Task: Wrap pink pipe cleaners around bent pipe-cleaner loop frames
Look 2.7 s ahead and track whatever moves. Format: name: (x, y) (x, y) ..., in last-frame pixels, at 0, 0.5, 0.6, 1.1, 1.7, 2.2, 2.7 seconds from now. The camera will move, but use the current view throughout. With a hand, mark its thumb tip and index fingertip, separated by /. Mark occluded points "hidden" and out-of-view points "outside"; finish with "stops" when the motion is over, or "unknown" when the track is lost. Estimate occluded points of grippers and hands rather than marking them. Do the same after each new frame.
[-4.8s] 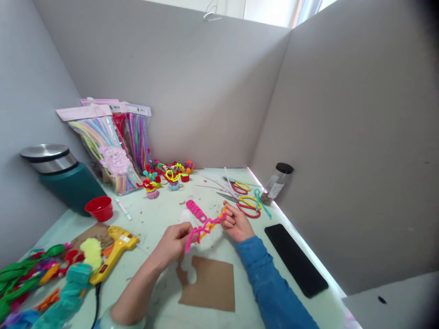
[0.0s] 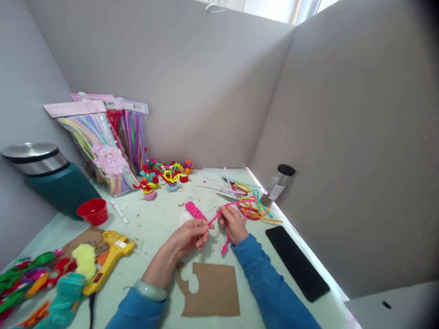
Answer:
pink pipe cleaner: (231, 204) (234, 202) (230, 200) (229, 201) (225, 203) (225, 200) (220, 203)
pink pipe cleaner: (244, 222) (245, 232) stops
left hand: (210, 227)/(211, 230) (212, 231)/(207, 241) (218, 238)/(212, 248) (216, 238)/(210, 249) (214, 227)/(216, 235) (210, 224)/(213, 230) (212, 232)/(217, 240)
right hand: (222, 206)/(218, 211) (222, 206)/(219, 214) (221, 207)/(218, 216) (221, 207)/(219, 216) (215, 211)/(215, 221) (214, 213)/(215, 222) (216, 211)/(215, 219)

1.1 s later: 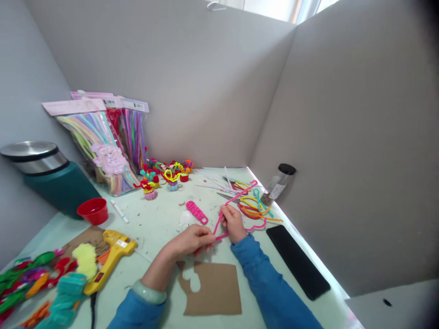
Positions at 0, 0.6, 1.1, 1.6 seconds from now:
pink pipe cleaner: (230, 200) (226, 202) (226, 198) (221, 202)
left hand: (218, 237)/(212, 247) (216, 226)/(217, 234) (211, 223)/(215, 229) (213, 231)/(218, 238)
right hand: (222, 206)/(220, 215) (216, 210)/(216, 220) (215, 212)/(216, 221) (217, 209)/(216, 217)

